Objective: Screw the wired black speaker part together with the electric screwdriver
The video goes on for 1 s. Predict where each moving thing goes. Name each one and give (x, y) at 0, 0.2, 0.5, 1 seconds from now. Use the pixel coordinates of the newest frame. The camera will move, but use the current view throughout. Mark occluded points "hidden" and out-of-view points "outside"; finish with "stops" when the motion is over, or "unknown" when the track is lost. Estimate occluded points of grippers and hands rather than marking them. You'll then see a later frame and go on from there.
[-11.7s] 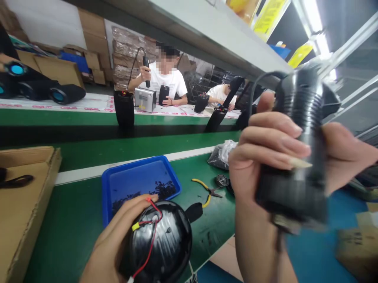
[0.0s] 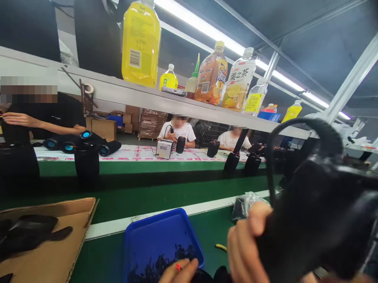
black electric screwdriver: hidden (344, 212) (342, 210) (282, 187)

